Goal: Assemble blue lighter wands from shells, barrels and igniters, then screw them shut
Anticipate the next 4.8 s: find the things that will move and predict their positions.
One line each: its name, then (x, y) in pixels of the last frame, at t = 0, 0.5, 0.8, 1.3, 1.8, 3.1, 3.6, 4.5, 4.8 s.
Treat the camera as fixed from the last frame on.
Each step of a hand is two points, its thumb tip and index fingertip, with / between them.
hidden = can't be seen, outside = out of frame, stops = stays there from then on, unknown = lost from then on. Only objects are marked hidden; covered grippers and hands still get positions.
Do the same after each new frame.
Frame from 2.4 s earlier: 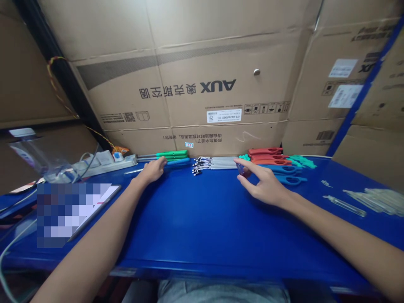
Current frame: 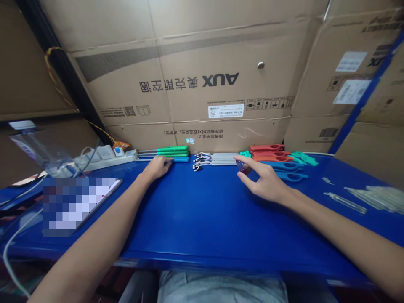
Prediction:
purple-handled screwdriver: (241, 166) (241, 166) (241, 167) (281, 139) (279, 151) (260, 163) (260, 163) (251, 164) (249, 166)
blue lighter shell half: (288, 176) (288, 176) (288, 176) (288, 176) (269, 173) (219, 184) (226, 195) (217, 177) (219, 179)
blue lighter shell half: hidden hidden hidden (281, 177) (269, 176) (220, 186) (226, 197) (217, 179) (218, 180)
left hand: (171, 163)/(174, 160) (171, 164)/(173, 159) (171, 164)/(173, 159) (171, 164)/(173, 158) (174, 158)/(174, 156) (210, 188)/(214, 193) (225, 202)/(223, 201) (221, 183)/(218, 185) (222, 186)/(224, 182)
right hand: (241, 173)/(233, 157) (241, 173)/(233, 158) (241, 174)/(233, 158) (271, 145)/(272, 129) (274, 156)/(277, 146) (255, 164)/(262, 154) (252, 163)/(260, 156) (255, 158)/(260, 157) (247, 164)/(251, 159)

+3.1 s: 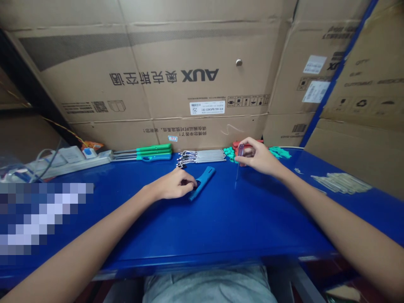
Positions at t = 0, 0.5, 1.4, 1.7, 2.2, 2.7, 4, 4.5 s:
purple-handled screwdriver: (239, 159) (239, 158) (231, 161) (228, 162) (214, 138) (194, 130) (224, 164) (226, 164)
blue lighter shell half: (201, 182) (208, 193) (199, 175) (200, 177) (193, 171) (191, 170) (190, 165) (196, 165)
blue lighter shell half: (203, 184) (208, 194) (199, 177) (200, 178) (198, 173) (196, 171) (209, 182) (209, 182)
left hand: (193, 187)/(198, 191) (207, 199)/(205, 199) (202, 181)/(200, 183) (204, 183)/(206, 180) (202, 183)/(204, 169) (199, 175)/(200, 170) (195, 170)/(196, 163) (196, 171)/(200, 157)
right hand: (235, 160)/(241, 150) (232, 159)/(239, 152) (233, 154)/(239, 153) (226, 160)/(231, 156) (202, 138)/(210, 131) (191, 133)/(191, 127) (218, 167)/(219, 164) (220, 168)/(220, 165)

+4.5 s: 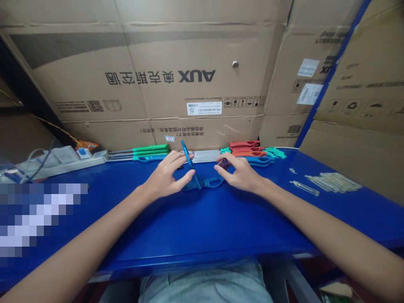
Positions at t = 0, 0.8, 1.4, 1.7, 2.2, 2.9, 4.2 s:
blue lighter shell half: (191, 165) (196, 178) (208, 184) (203, 177) (208, 192) stops
left hand: (192, 171)/(197, 157) (198, 184)/(203, 178) (205, 188)/(209, 193) (206, 188)/(198, 183) (204, 203)/(202, 192) (201, 194)/(202, 186) (196, 188)/(199, 191)

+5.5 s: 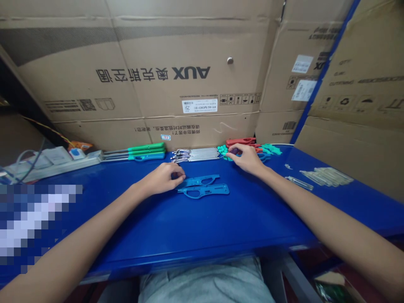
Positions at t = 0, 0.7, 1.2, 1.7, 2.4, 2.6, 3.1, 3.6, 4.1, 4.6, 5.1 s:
purple-handled screwdriver: (232, 152) (232, 156) (232, 161) (232, 161) (232, 161) (231, 163) (229, 162) (228, 159) (229, 155) (230, 150) (230, 150)
metal barrel with wired igniter: (201, 159) (196, 162) (195, 162) (196, 162) (195, 163) (195, 162) (197, 155) (195, 139) (196, 129) (208, 111) (207, 112)
right hand: (227, 153)/(228, 153) (231, 160)/(230, 160) (230, 164)/(230, 166) (233, 164)/(232, 166) (232, 165)/(232, 166) (229, 166)/(229, 167) (227, 166)/(226, 165) (224, 162)/(225, 161) (224, 157)/(226, 158) (226, 150)/(225, 148) (227, 149)/(226, 148)

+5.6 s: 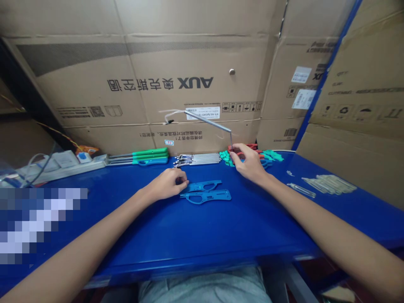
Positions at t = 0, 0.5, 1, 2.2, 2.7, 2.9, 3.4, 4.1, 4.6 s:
metal barrel with wired igniter: (206, 120) (233, 115) (231, 105) (230, 106) (284, 121) (243, 110) (284, 120) (271, 120) (221, 122)
right hand: (231, 153)/(229, 151) (230, 154)/(230, 152) (234, 149)/(236, 147) (238, 148)/(237, 145) (235, 149)/(236, 148) (231, 152)/(231, 151) (237, 147)/(237, 145) (231, 152)/(231, 152) (230, 153)/(229, 152)

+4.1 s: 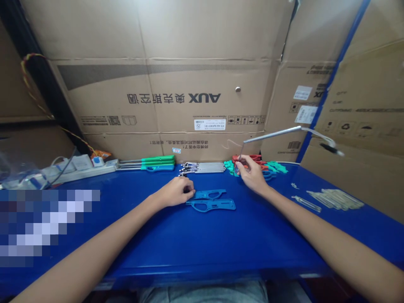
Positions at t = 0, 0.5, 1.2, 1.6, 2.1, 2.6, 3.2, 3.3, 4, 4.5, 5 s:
purple-handled screwdriver: (239, 163) (238, 164) (234, 166) (235, 167) (241, 163) (234, 167) (232, 169) (233, 169) (231, 172) (234, 168) (230, 172)
metal barrel with wired igniter: (275, 134) (228, 134) (258, 128) (234, 144) (282, 139) (221, 130) (232, 130) (227, 129) (238, 135) (227, 141) (248, 137)
right hand: (237, 162)/(236, 162) (235, 163)/(235, 162) (231, 168)/(229, 166) (234, 166)/(233, 164) (239, 160)/(241, 159) (232, 166)/(232, 164) (230, 169)/(229, 168) (231, 168)/(230, 167) (228, 172)/(227, 172) (231, 168)/(232, 168) (227, 173)/(226, 173)

